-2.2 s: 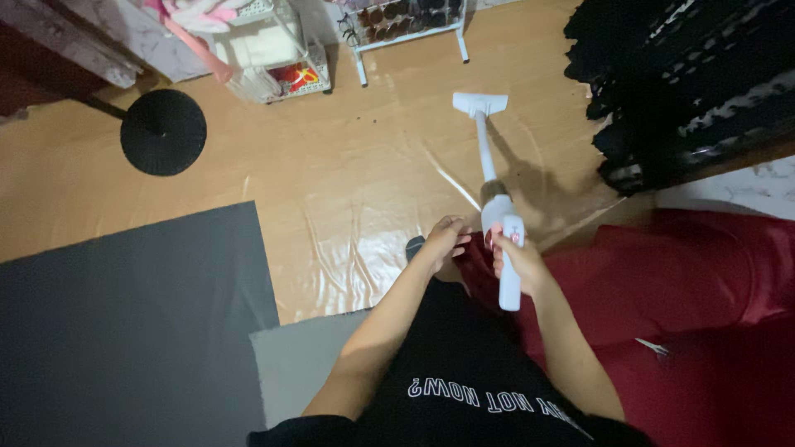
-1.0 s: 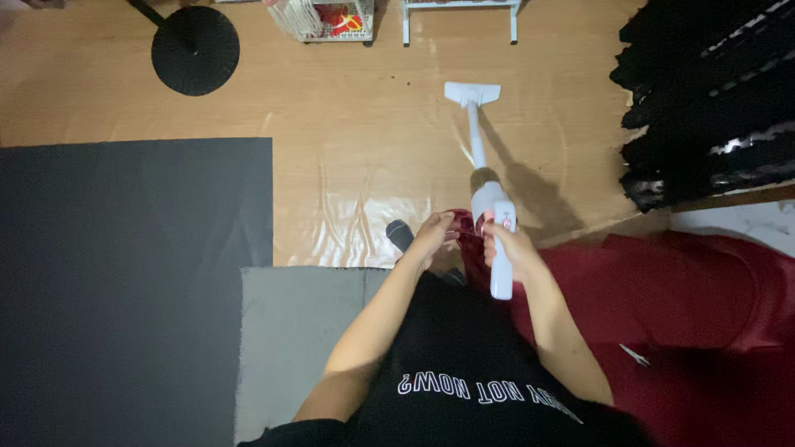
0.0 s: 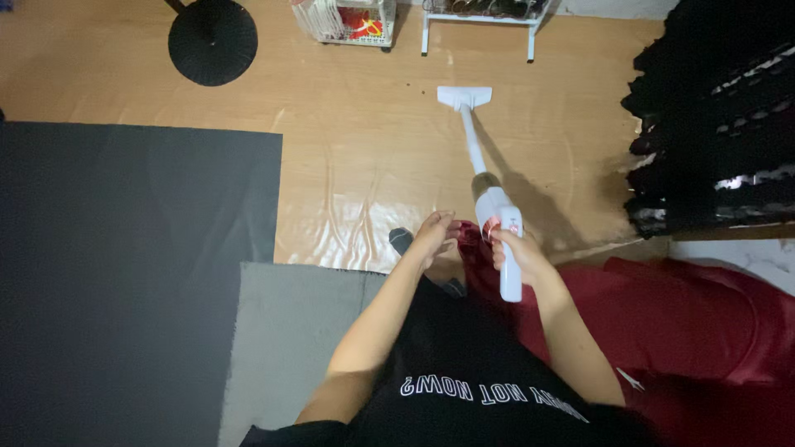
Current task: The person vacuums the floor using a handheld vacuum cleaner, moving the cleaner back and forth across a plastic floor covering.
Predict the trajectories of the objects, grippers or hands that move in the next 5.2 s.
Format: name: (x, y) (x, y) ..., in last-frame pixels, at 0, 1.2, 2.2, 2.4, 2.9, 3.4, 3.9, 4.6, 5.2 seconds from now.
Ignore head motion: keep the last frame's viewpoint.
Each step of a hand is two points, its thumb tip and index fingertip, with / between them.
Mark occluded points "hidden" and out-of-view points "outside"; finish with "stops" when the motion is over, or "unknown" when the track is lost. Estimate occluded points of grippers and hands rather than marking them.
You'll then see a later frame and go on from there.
white handheld stick vacuum cleaner: (488, 192) (454, 163) (450, 204) (455, 188) (447, 200) (457, 164) (454, 196) (464, 204) (494, 177)
left hand: (451, 213)/(454, 216) (427, 211)/(431, 216) (425, 213)/(430, 216) (427, 217)/(433, 219) (429, 220)/(434, 225) (426, 219)/(430, 222) (425, 223)/(431, 224) (432, 224)/(436, 227) (451, 228)/(454, 230)
right hand: (494, 235)/(496, 235) (450, 191)/(452, 199) (451, 237)/(453, 246) (453, 221)/(453, 227) (447, 230)/(446, 241) (452, 193)/(453, 201) (445, 237)/(447, 245) (452, 244)/(455, 253) (481, 204)/(481, 213)

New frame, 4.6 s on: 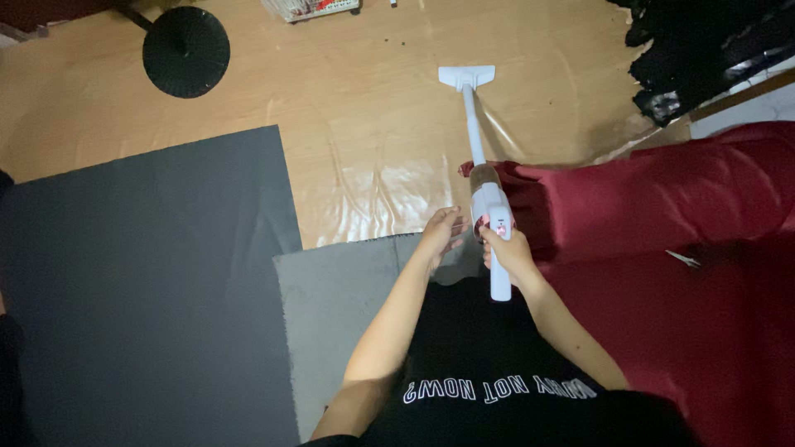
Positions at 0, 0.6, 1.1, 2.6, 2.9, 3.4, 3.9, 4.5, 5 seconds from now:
white handheld stick vacuum cleaner: (486, 185) (514, 148) (536, 138) (504, 178) (495, 145) (464, 187) (450, 164) (454, 153) (443, 175)
left hand: (455, 210)/(460, 210) (476, 211)/(479, 211) (492, 206)/(496, 204) (467, 212)/(473, 212) (464, 215)/(470, 216) (447, 218)/(454, 216) (426, 226)/(432, 226) (439, 223)/(444, 224) (462, 231)/(461, 231)
right hand: (481, 230)/(486, 238) (504, 180)/(505, 189) (528, 177)/(530, 183) (499, 223)/(503, 222) (486, 185)/(490, 186) (472, 235)/(475, 236) (451, 204)/(455, 206) (459, 184)/(463, 187) (455, 196)/(449, 201)

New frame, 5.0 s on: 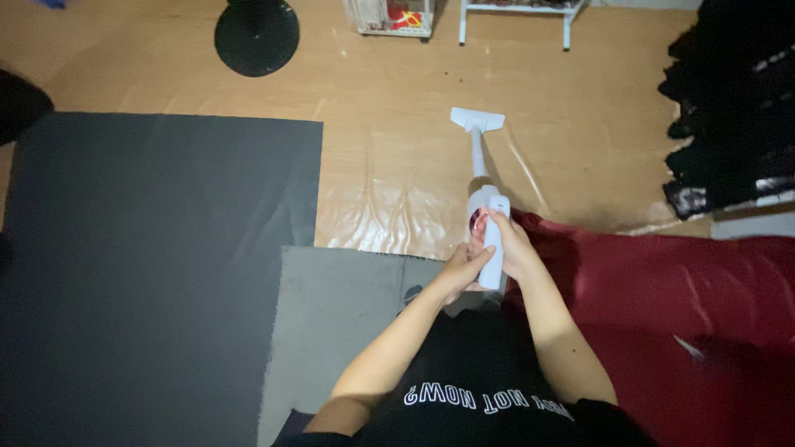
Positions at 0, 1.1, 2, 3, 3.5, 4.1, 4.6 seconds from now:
white handheld stick vacuum cleaner: (482, 191) (470, 182) (474, 191) (499, 197) (515, 167) (541, 182) (556, 186)
left hand: (491, 248)/(488, 249) (468, 222)/(472, 235) (474, 225)/(483, 235) (492, 230)/(503, 247) (513, 191)/(517, 225) (534, 209)/(541, 231) (548, 210)/(552, 239)
right hand: (490, 213)/(482, 218) (520, 228)/(514, 227) (501, 228)/(495, 228) (524, 228)/(518, 225) (528, 243)/(523, 239) (559, 245)/(554, 240) (577, 251)/(572, 246)

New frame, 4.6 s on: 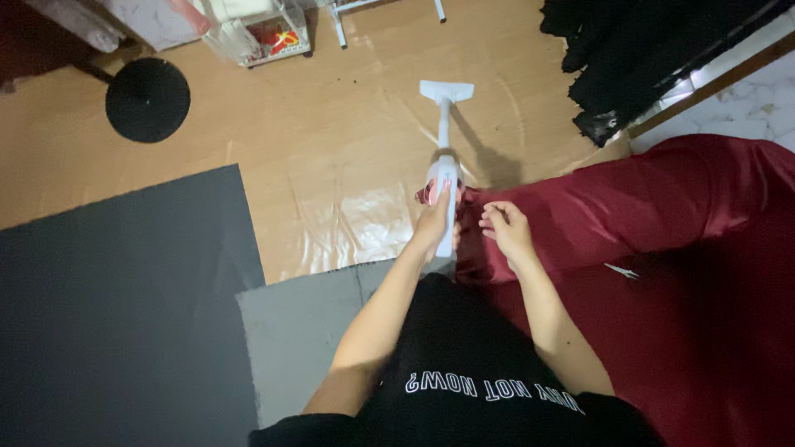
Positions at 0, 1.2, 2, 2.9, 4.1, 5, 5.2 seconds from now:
white handheld stick vacuum cleaner: (443, 161) (466, 170) (445, 184) (419, 184) (377, 174) (377, 182) (380, 205)
left hand: (444, 185)/(459, 210) (463, 196)/(482, 210) (441, 211)/(441, 219) (419, 213)/(421, 219) (372, 239)/(374, 242) (370, 240)/(374, 244) (378, 233)/(382, 236)
right hand: (490, 212)/(486, 209) (471, 201)/(470, 202) (460, 226)/(463, 224) (434, 225)/(440, 227) (385, 205)/(392, 216) (384, 214)/(384, 219) (391, 238)/(391, 242)

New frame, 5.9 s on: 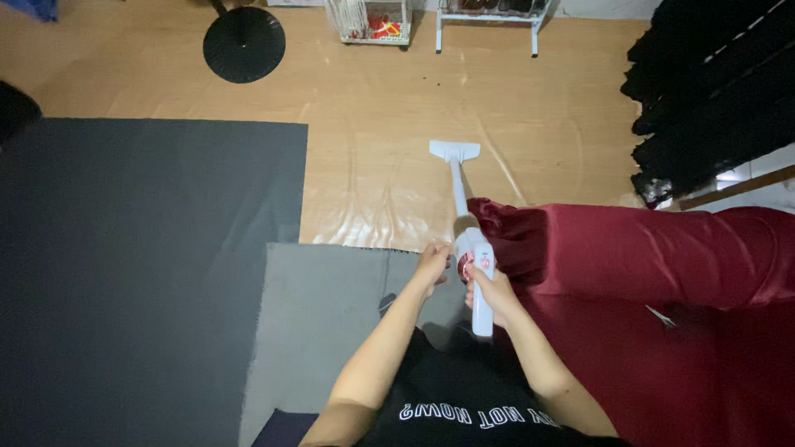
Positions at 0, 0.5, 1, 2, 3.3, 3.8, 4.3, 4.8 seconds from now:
white handheld stick vacuum cleaner: (468, 231) (472, 192) (460, 225) (475, 189) (498, 211) (496, 201) (482, 208) (449, 244)
left hand: (448, 247)/(448, 250) (451, 249)/(451, 253) (438, 248)/(437, 256) (427, 252)/(428, 259) (443, 254)/(445, 260) (436, 258)/(437, 264) (437, 259)/(440, 265) (440, 265)/(439, 270)
right hand: (468, 265)/(467, 275) (472, 220)/(473, 230) (462, 255)/(461, 264) (470, 218)/(471, 225) (480, 237)/(477, 245) (482, 223)/(478, 234) (466, 236)/(468, 244) (456, 283)/(457, 291)

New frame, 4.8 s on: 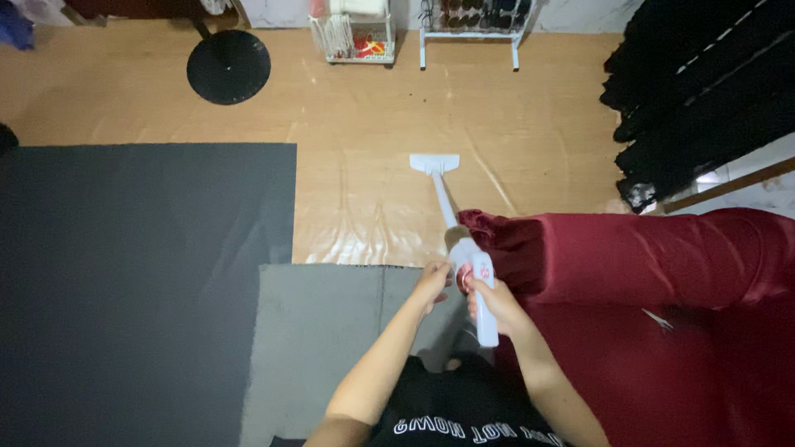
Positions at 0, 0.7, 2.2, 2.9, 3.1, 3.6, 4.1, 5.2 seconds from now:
white handheld stick vacuum cleaner: (460, 242) (440, 239) (427, 232) (421, 211) (422, 233) (434, 206) (432, 248) (481, 211)
left hand: (450, 265)/(449, 270) (422, 265)/(425, 269) (401, 267)/(406, 273) (398, 277)/(403, 282) (402, 272)/(406, 277) stops
right hand: (468, 280)/(470, 288) (443, 270)/(445, 281) (431, 262)/(431, 270) (422, 238)/(425, 246) (424, 264)/(422, 271) (433, 237)/(435, 247) (429, 285)/(429, 293) (463, 222)/(458, 231)

